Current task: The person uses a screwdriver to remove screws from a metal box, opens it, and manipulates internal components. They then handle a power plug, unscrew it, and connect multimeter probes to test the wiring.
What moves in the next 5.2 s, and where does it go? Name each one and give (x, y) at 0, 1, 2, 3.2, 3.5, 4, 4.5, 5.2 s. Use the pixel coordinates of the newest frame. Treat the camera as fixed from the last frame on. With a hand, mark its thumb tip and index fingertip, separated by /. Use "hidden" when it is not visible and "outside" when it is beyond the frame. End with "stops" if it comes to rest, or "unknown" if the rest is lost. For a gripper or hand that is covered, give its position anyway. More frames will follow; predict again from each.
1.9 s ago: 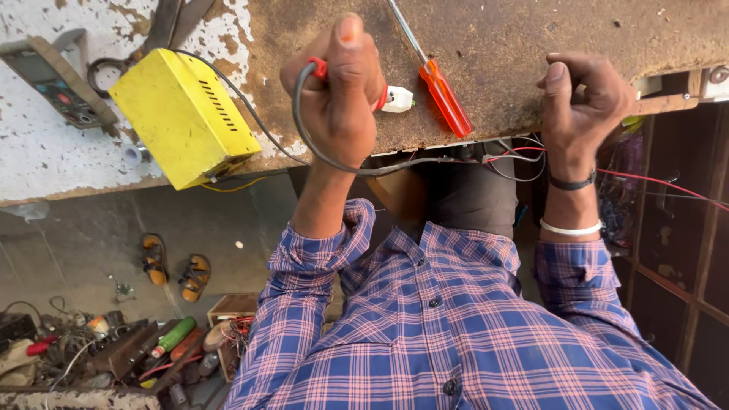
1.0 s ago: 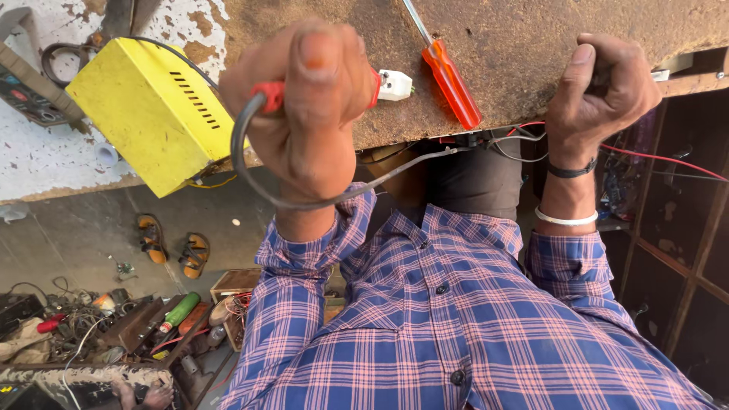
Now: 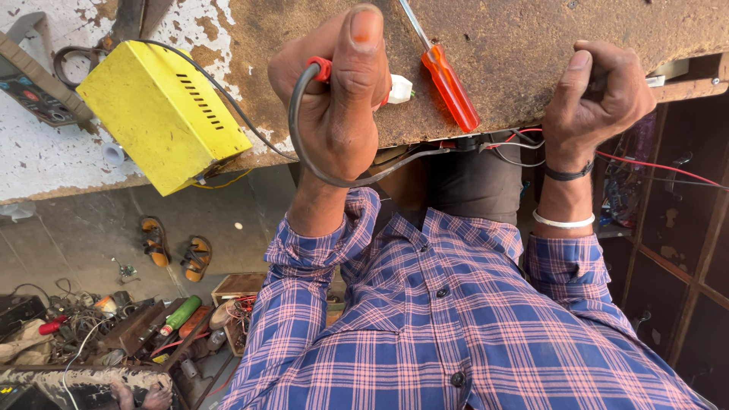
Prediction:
red-handled soldering iron: (351, 80) (368, 68) (379, 95) (364, 90) (354, 104) (344, 72) (354, 61) (408, 79)
left hand: (358, 43)/(363, 100) (402, 43)/(386, 91) (411, 61)/(401, 90) (384, 58)/(376, 111) (376, 63)/(367, 118) (367, 39)/(359, 92) (382, 36)/(369, 83) (458, 52)/(416, 100)
right hand: (588, 51)/(580, 51) (584, 55)/(575, 57) (588, 41)/(589, 38) (580, 43)/(581, 40) (579, 45)/(580, 43) (569, 43)/(567, 42) (570, 42)/(566, 43) (572, 39)/(568, 36)

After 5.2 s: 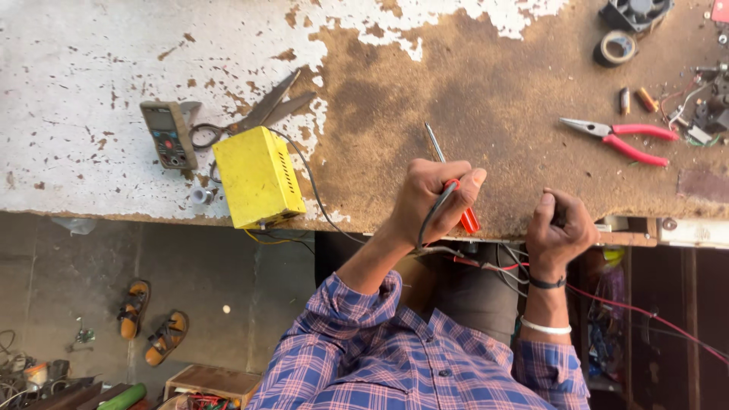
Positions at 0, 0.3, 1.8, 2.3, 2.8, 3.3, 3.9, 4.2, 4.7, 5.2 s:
red-handled soldering iron: (449, 187) (434, 185) (422, 202) (437, 217) (421, 234) (342, 229) (546, 264) outside outside hidden
white plug shell: (440, 194) (440, 194) (440, 194) (440, 194) (440, 194) (440, 194) (440, 194) (440, 194) (455, 175) (416, 159)
left hand: (482, 176)/(450, 201) (464, 171)/(435, 200) (454, 162)/(432, 195) (468, 186)/(449, 211) (449, 199)/(446, 218) (396, 224)/(375, 231) (561, 334)/(555, 321) (532, 273)/(540, 270) (452, 192)/(457, 160) (395, 165)/(429, 163)
right hand: (551, 196)/(549, 194) (551, 197)/(550, 196) (555, 198)/(551, 199) (546, 198)/(547, 197) (547, 197)/(547, 196) (458, 196)/(466, 170) (550, 267)/(525, 258) outside outside (672, 197)/(682, 182)

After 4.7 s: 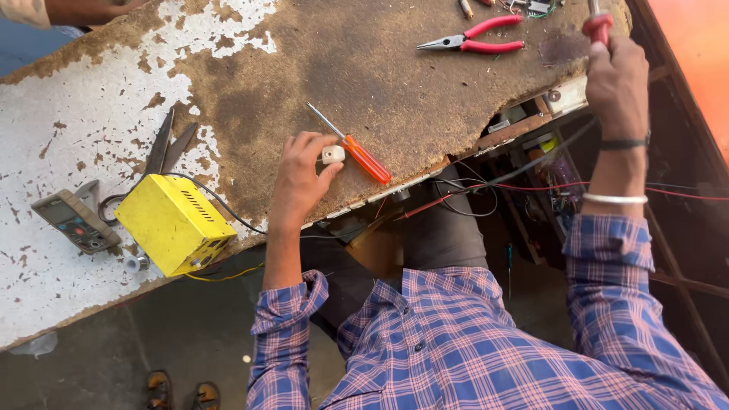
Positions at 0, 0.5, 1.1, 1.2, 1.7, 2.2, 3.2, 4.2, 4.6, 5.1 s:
red-handled soldering iron: (598, 28) hidden hidden hidden (553, 46) stops
white plug shell: (333, 154) (284, 151) (302, 175) (300, 182) (301, 192) (304, 178) (281, 170) (274, 162) (251, 144) (289, 145)
orange plug shell: hidden (290, 160) (309, 185) (310, 189) (309, 192) (312, 174) (301, 170) (312, 151) (310, 154) (318, 157)
plug pin with green wire: hidden hidden hidden hidden hidden (305, 191) (284, 182) (274, 174) stops
plug pin with green wire: hidden hidden hidden hidden hidden (316, 184) (294, 165) (308, 176) stops
left hand: (342, 170)/(332, 138) (266, 167)/(301, 152) (283, 191)/(317, 177) (289, 194)/(318, 180) (297, 192)/(311, 190) (291, 175)/(306, 176) (270, 175)/(286, 169) (270, 162)/(267, 170) (265, 152)/(250, 149) (327, 176)/(311, 151)
right hand: (599, 48)/(589, 53) (510, 99)/(513, 84) (319, 216)/(308, 167) (316, 215)/(304, 169) (315, 209)/(299, 179) (315, 192)/(308, 157) (305, 180)/(299, 161) (318, 167)/(309, 144) (315, 167)/(308, 151) (321, 159)/(320, 148)

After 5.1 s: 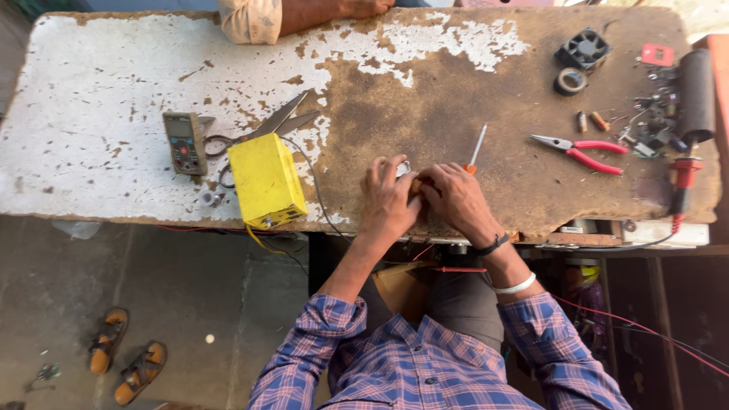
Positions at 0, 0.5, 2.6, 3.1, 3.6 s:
orange plug shell: (417, 184) (416, 184) (414, 188) (425, 187) (428, 201)
red-handled needle-nose pliers: (572, 147) (572, 147) (574, 150) (464, 227) (439, 245)
left hand: (415, 203)/(412, 177) (417, 198)/(412, 174) (411, 195)/(406, 182) (423, 198)/(417, 183) (420, 206)/(426, 189)
right hand: (421, 186)/(423, 177) (423, 189)/(420, 171) (568, 155)/(583, 150) (460, 219)/(444, 227) (438, 256)/(414, 251)

